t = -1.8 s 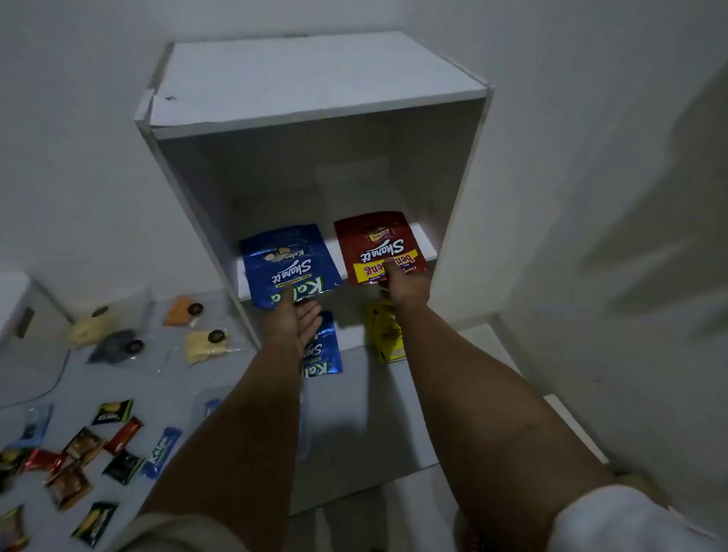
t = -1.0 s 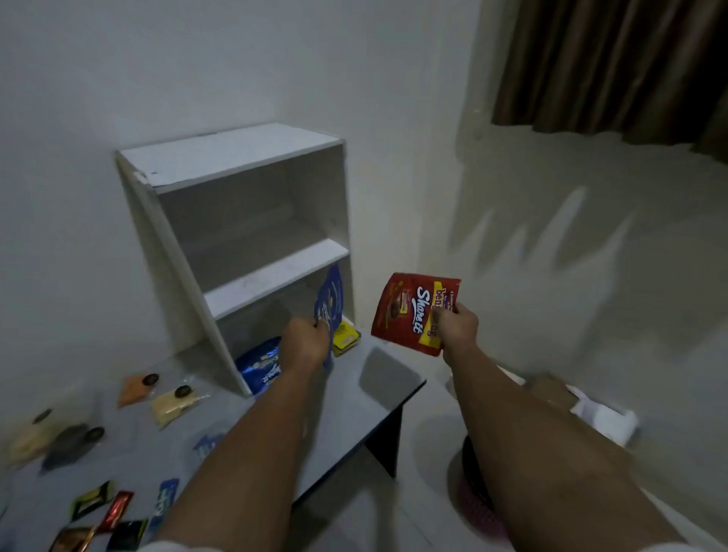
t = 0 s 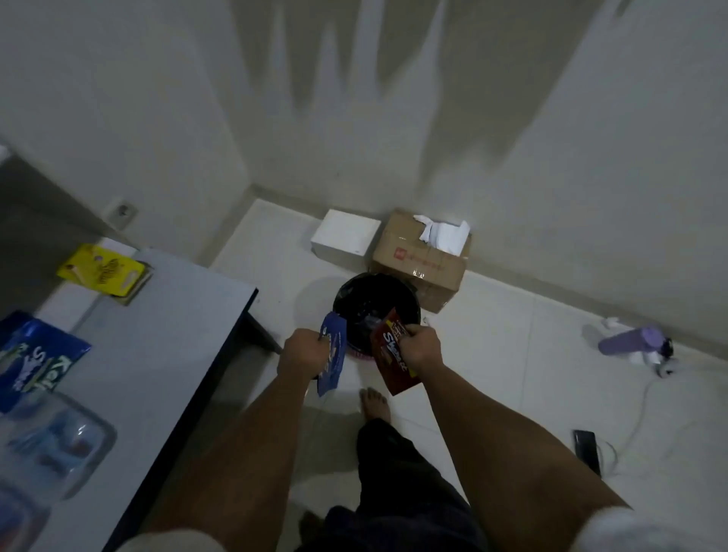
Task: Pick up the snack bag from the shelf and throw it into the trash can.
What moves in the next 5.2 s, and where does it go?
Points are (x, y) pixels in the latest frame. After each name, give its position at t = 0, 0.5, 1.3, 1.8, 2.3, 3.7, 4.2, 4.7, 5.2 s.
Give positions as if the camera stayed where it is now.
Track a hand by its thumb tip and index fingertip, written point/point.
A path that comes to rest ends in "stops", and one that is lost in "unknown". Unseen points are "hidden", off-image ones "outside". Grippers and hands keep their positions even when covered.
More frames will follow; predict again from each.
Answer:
blue Kalpa snack pouch: (332, 353) (387, 282) hidden hidden hidden hidden hidden hidden hidden
red Share It snack pouch: (392, 353) (400, 317) (368, 334) stops
blue Kalpa snack pouch: (32, 360) (32, 360) (32, 360) (32, 360) (33, 359) (60, 338) (53, 331) (241, 281) (385, 276)
yellow snack package: (106, 271) (106, 271) (106, 271) (106, 271) (96, 270) (106, 278) (115, 283) (311, 269) (407, 269)
left hand: (322, 342)/(319, 360) (378, 279)/(375, 289) (171, 329)/(173, 342) (18, 385)/(19, 395) (31, 370)/outside (39, 360)/outside (24, 342)/(21, 342) (219, 278)/(218, 271) (381, 279)/(362, 281)
right hand: (404, 342)/(397, 334) (405, 277)/(399, 283) (246, 284)/(251, 282) (136, 292)/(147, 283) (81, 277)/(123, 258) (104, 286)/(121, 279) (129, 288)/(132, 281) (317, 278)/(324, 276) (403, 276)/(412, 281)

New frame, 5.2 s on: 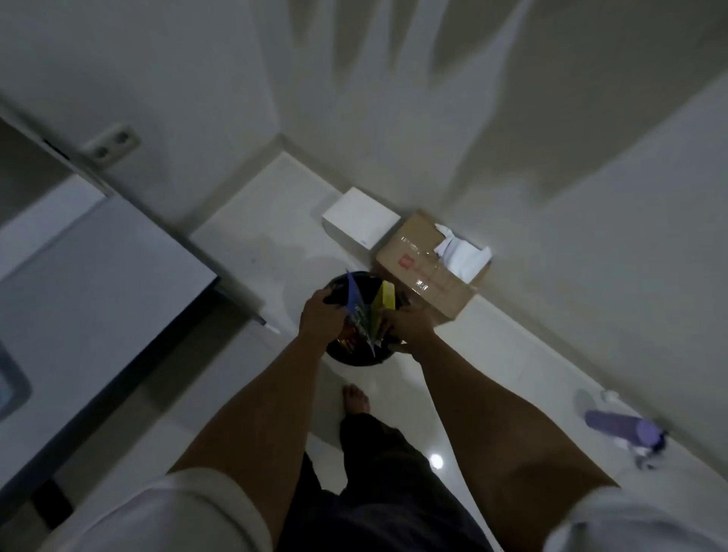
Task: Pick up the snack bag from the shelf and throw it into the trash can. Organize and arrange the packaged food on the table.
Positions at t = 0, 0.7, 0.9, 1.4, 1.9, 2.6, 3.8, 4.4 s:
blue Kalpa snack pouch: (357, 310) (288, 381) hidden hidden hidden hidden hidden hidden
yellow snack package: (383, 310) (308, 390) hidden hidden hidden hidden hidden hidden
left hand: (348, 315)/(333, 304) (156, 432)/(142, 415) outside outside outside outside outside unknown
right hand: (377, 315)/(386, 324) (242, 358)/(248, 361) (137, 417)/(140, 420) outside outside outside outside unknown

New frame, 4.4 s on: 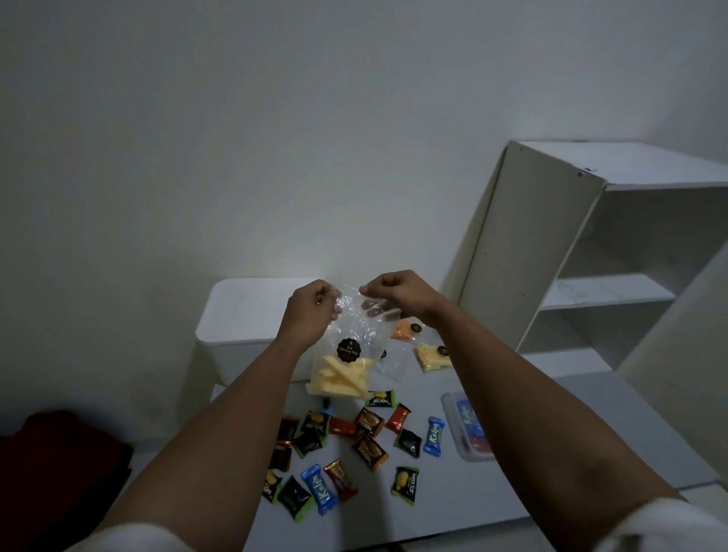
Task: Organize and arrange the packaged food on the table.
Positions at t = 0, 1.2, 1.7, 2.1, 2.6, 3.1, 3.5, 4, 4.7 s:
clear bag of pale yellow sticks: (347, 353) (485, 393) (538, 398) (549, 389) (553, 403) (565, 413) (559, 417) (536, 407) (488, 379)
left hand: (334, 293)/(337, 300) (491, 335)/(500, 343) (549, 345)/(542, 352) (555, 333)/(558, 346) (571, 341)/(574, 357) (587, 345)/(585, 364) (582, 350)/(578, 369) (548, 342)/(555, 361) (466, 327)/(483, 335)
right hand: (363, 289)/(364, 295) (519, 348)/(521, 353) (583, 351)/(574, 354) (601, 338)/(594, 341) (607, 358)/(609, 367) (612, 367)/(625, 376) (599, 368)/(608, 378) (593, 362)/(599, 377) (535, 329)/(544, 341)

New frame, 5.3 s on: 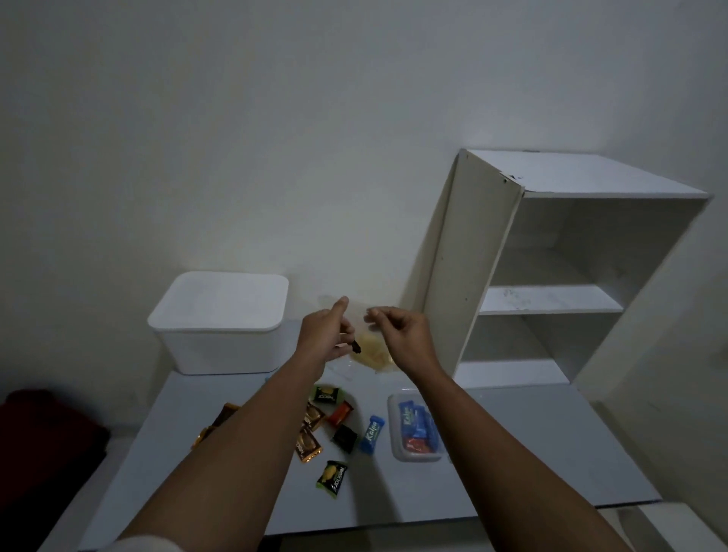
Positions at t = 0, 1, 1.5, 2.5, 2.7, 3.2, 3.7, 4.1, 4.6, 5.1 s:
clear bag of pale yellow sticks: (366, 341) (322, 342) (317, 330) (313, 347) (317, 352) (327, 319) (312, 293) (307, 298) stops
left hand: (345, 299)/(349, 325) (324, 309)/(327, 318) (318, 296)/(319, 310) (310, 312)/(309, 292) (321, 324)/(324, 324) (318, 305)/(318, 308) (312, 308)/(311, 310) (315, 329)/(311, 329) (322, 349)/(320, 352) (316, 327)/(314, 339)
right hand: (374, 312)/(367, 315) (338, 311)/(336, 318) (331, 308)/(329, 309) (340, 325)/(337, 329) (354, 319)/(348, 323) (343, 324)/(341, 326) (323, 303)/(319, 301) (343, 319)/(345, 315) (351, 355)/(354, 355) (342, 326)/(336, 326)

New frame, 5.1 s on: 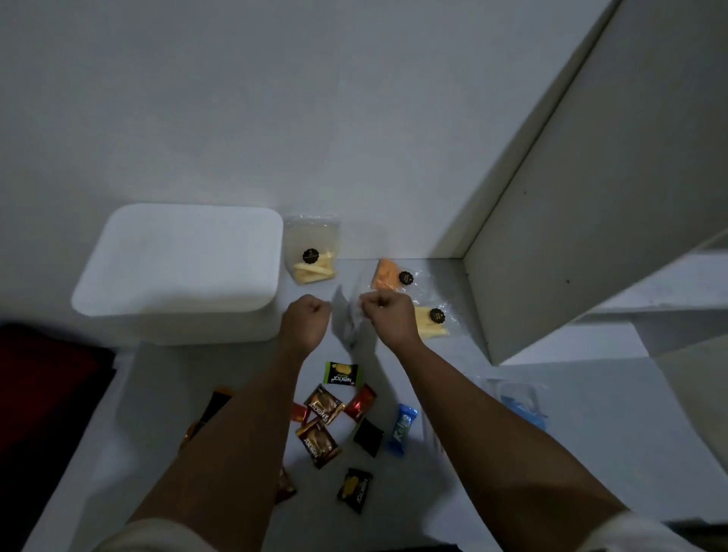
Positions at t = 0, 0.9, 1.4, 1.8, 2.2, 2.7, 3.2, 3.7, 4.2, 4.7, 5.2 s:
clear bag of dark snacks: (345, 318) (328, 435) (333, 433) (334, 444) (318, 455) (320, 468) (318, 473) (317, 465) (332, 455) (322, 462) (307, 455)
left hand: (327, 304)/(325, 319) (314, 427)/(307, 443) (276, 378)/(295, 354) (303, 375)/(311, 392) (308, 378)/(310, 393) (307, 389)/(319, 398) (299, 395)/(309, 404) (278, 387)/(293, 401) (277, 387)/(297, 399) (290, 396)/(308, 405) (272, 383)/(291, 398)
right hand: (366, 303)/(357, 305) (362, 383)/(358, 376) (337, 381)/(337, 377) (363, 380)/(355, 379) (345, 398)/(342, 398) (341, 406)/(344, 404) (338, 415)/(344, 414) (355, 414)/(365, 426) (378, 401)/(377, 411) (346, 410)/(354, 405) (350, 417)/(349, 412)

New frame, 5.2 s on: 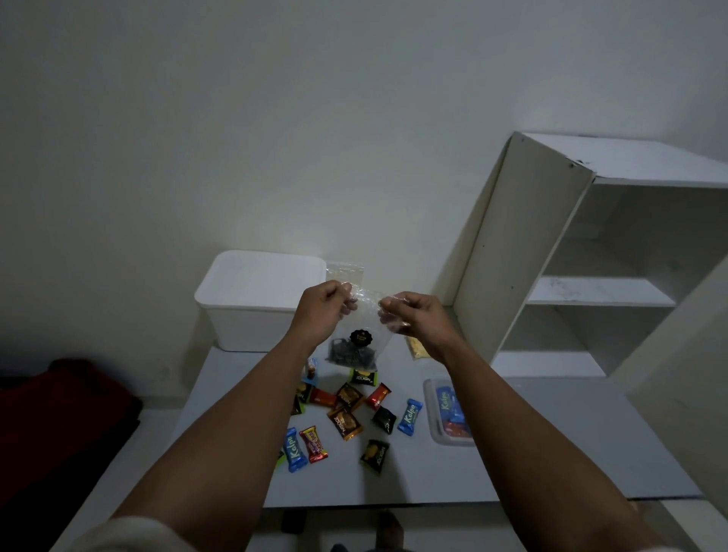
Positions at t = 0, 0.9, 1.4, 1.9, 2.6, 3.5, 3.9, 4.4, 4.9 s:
clear bag of dark snacks: (359, 335) (360, 354) (363, 345) (376, 329) (395, 325) (366, 293) stops
left hand: (346, 286)/(352, 302) (360, 307)/(370, 317) (361, 303)/(366, 317) (366, 294)/(370, 305) (379, 311)/(385, 316) (358, 301)/(350, 301) (384, 313)/(381, 311) (399, 322)/(393, 319) (385, 303)/(386, 312)
right hand: (384, 304)/(382, 310) (372, 314)/(370, 317) (379, 312)/(377, 317) (380, 306)/(379, 308) (408, 302)/(409, 301) (379, 294)/(375, 288) (418, 305)/(427, 302) (422, 308)/(425, 307) (405, 301)/(401, 303)

